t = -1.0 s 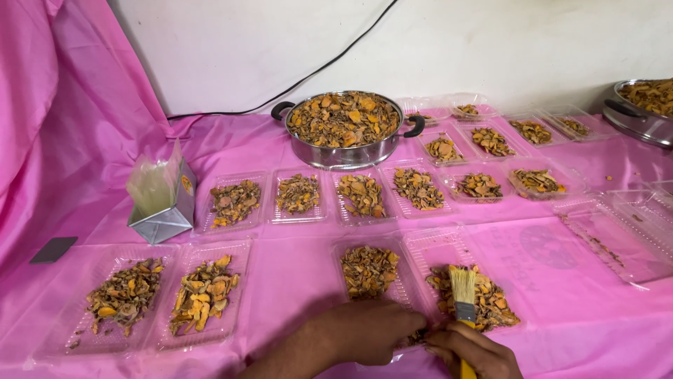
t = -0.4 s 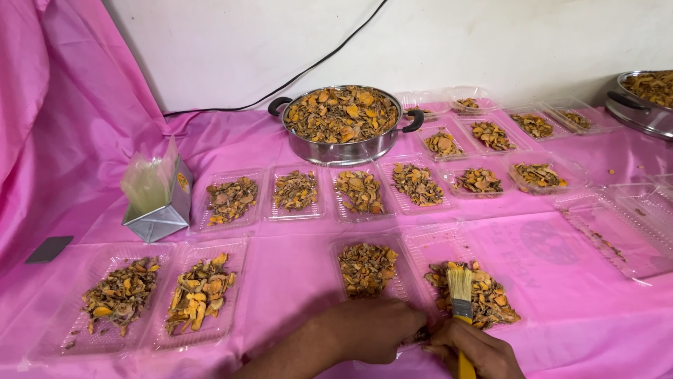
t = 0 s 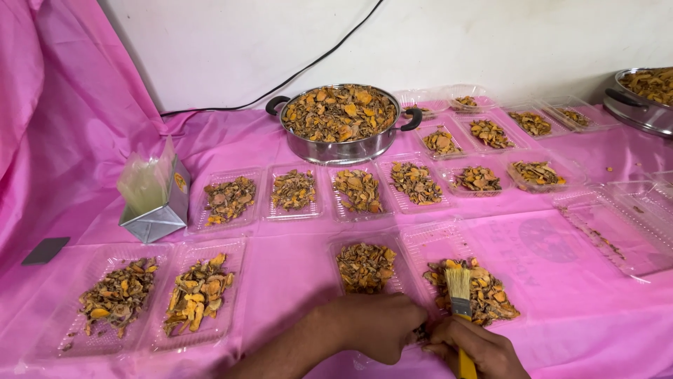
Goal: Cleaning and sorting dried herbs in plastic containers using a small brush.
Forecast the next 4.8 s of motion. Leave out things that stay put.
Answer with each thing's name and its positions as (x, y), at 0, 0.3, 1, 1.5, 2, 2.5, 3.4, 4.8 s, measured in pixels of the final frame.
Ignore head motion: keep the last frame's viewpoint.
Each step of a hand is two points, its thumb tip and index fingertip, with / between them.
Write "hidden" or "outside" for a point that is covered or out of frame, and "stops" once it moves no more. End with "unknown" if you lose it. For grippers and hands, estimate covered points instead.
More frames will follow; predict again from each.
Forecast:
small yellow-handled paintbrush: (462, 316) (461, 318) (463, 333) (476, 331) (493, 325) (463, 337) (451, 333) (466, 349)
left hand: (399, 341)/(403, 339) (419, 341)/(407, 339) (419, 335)/(407, 341) (422, 333)/(409, 336) (397, 318)/(390, 323) (390, 310)/(382, 319) (379, 308)/(391, 313) (387, 313)/(401, 320)
right hand: (430, 347)/(431, 350) (434, 345)/(430, 351) (434, 359)/(428, 349) (434, 355)/(436, 342) (515, 352)/(473, 311) (493, 344)/(457, 325) (464, 357)/(459, 320) (466, 369)/(456, 336)

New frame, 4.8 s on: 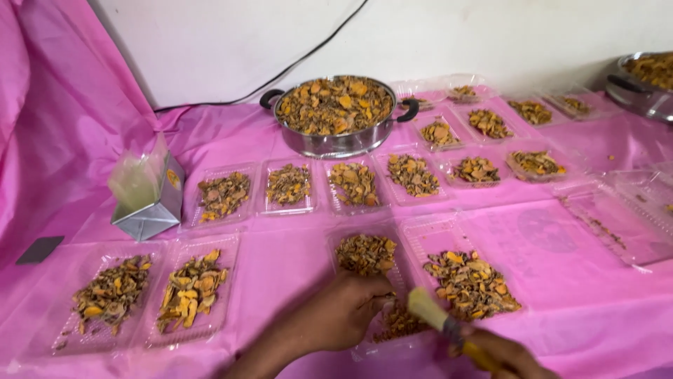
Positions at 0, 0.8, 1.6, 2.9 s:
small yellow-handled paintbrush: (463, 339) (472, 334) (460, 331) (454, 315)
left hand: (381, 306)/(395, 313) (357, 259)/(358, 270) (351, 275)/(358, 274) (350, 282)/(360, 277)
right hand: (463, 360)/(453, 327) (486, 340)/(462, 315) (443, 328)/(430, 317) (438, 315)/(424, 305)

